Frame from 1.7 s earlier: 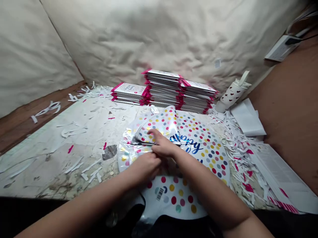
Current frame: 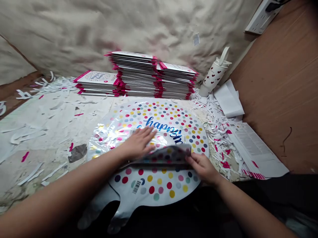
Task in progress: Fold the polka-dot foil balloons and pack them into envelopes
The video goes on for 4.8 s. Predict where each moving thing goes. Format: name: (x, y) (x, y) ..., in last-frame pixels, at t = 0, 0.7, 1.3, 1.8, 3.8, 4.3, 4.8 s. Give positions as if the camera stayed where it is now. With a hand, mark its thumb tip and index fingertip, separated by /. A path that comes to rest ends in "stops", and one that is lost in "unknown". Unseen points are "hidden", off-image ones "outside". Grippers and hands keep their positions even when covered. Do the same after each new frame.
polka-dot foil birthday balloon: (161, 148) (157, 144) (165, 164) (166, 171) hidden (190, 146) (198, 148)
white and pink envelope: (256, 149) (256, 149) (256, 149) (256, 149) (164, 155) (153, 160) (152, 177)
left hand: (155, 147)/(158, 132) (164, 182)/(166, 157) (150, 170)/(163, 159) (146, 173)/(155, 170) unknown
right hand: (186, 158)/(184, 164) (176, 163)/(170, 146) (182, 173)/(188, 151) (175, 176)/(167, 173) (163, 173)/(156, 165) (190, 148)/(190, 146) (198, 153)/(197, 151)

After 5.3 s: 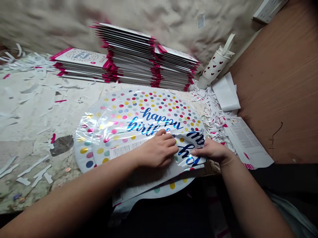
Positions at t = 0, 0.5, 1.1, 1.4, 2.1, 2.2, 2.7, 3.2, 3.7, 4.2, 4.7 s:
polka-dot foil birthday balloon: (190, 148) (185, 147) (179, 149) (178, 146) (167, 132) hidden hidden hidden hidden hidden hidden
white and pink envelope: (148, 172) (148, 174) (152, 177) (153, 178) (180, 125) (178, 136) (165, 169) (166, 175) (154, 151) (143, 148) (144, 146)
right hand: (191, 153)/(186, 144) (182, 146)/(179, 139) (172, 143)/(178, 141) (171, 145)/(173, 145) (181, 145)/(183, 124) (187, 138)/(188, 122) (159, 154)/(154, 155) (163, 157)/(160, 162) (175, 150)/(175, 128) (173, 142)/(171, 133) (164, 174)/(156, 169)

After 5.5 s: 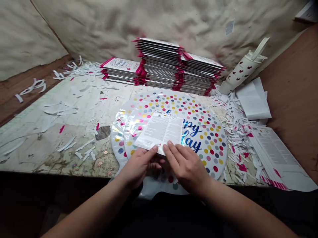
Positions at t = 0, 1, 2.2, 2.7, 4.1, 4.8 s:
white and pink envelope: (161, 134) (168, 137) (109, 60) (121, 63) stops
polka-dot foil birthday balloon: (185, 136) (185, 136) (185, 136) (185, 136) (177, 127) (172, 122)
left hand: (161, 149)/(166, 160) (158, 145)/(161, 152) (106, 68)/(111, 64) (172, 145)/(171, 129) (132, 143)/(138, 128) (129, 179)/(129, 174)
right hand: (173, 158)/(167, 147) (173, 155)/(175, 161) (209, 130)/(203, 123) (198, 181)/(187, 158) (194, 155)/(189, 158) (203, 141)/(200, 142)

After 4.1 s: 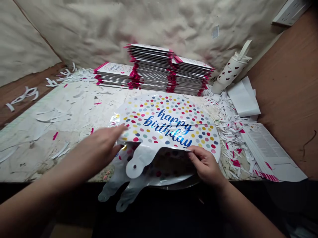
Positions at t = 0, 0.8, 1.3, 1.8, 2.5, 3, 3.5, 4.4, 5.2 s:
polka-dot foil birthday balloon: (168, 127) (165, 123) (166, 133) (169, 118) (167, 117) (162, 117) (146, 113) (181, 99) (169, 143)
left hand: (126, 145)/(132, 131) (124, 180)/(124, 176) (126, 145)/(137, 138) (129, 116)/(128, 122) (145, 138)/(145, 125) (177, 143)/(170, 125) (140, 147)/(146, 146) (123, 124)/(121, 115) (171, 142)/(173, 128)
right hand: (187, 153)/(183, 157) (196, 139)/(194, 140) (213, 159)/(204, 142) (213, 120)/(210, 125) (187, 132)/(191, 122) (201, 111)/(208, 104) (139, 134)/(129, 122) (193, 123)/(185, 121) (194, 154)/(191, 159)

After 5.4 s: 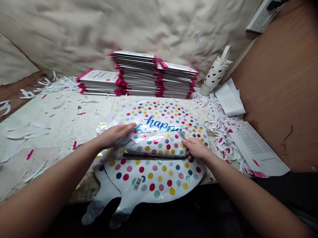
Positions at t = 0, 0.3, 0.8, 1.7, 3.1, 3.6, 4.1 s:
polka-dot foil birthday balloon: (155, 143) (154, 146) (156, 148) (160, 148) (154, 147) (160, 183) (192, 142)
white and pink envelope: (257, 149) (257, 149) (257, 149) (257, 149) (262, 123) (161, 148) (155, 161)
left hand: (132, 128)/(135, 122) (162, 171)/(161, 151) (156, 168)/(156, 151) (144, 159)/(144, 164) (141, 156)/(146, 147) (140, 183)/(154, 182) (148, 171)/(147, 175)
right hand: (181, 141)/(184, 149) (179, 139)/(182, 145) (176, 163)/(170, 159) (168, 152)/(165, 152) (263, 136)/(261, 130) (171, 192)/(157, 165) (193, 145)/(194, 142)

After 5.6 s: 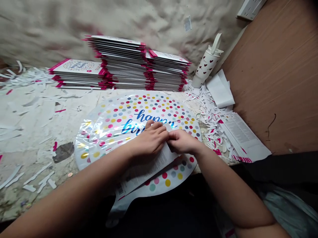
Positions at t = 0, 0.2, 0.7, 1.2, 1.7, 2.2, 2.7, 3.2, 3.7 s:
white and pink envelope: (149, 167) (154, 151) (158, 143) (159, 163) (161, 166) (161, 161) (170, 170) (166, 161) (145, 144)
left hand: (165, 140)/(164, 142) (159, 129)/(159, 130) (148, 125)/(129, 104) (149, 153)/(143, 172) (151, 155)/(148, 171) (145, 155)/(144, 168) (159, 159)/(154, 180) (152, 156)/(152, 169) (122, 158)/(132, 147)
right hand: (169, 145)/(169, 144) (185, 128)/(184, 119) (174, 127)/(172, 118) (153, 150)/(149, 152) (157, 151)/(154, 154) (190, 127)/(187, 126) (169, 156)/(167, 162) (204, 124)/(205, 123) (158, 155)/(144, 146)

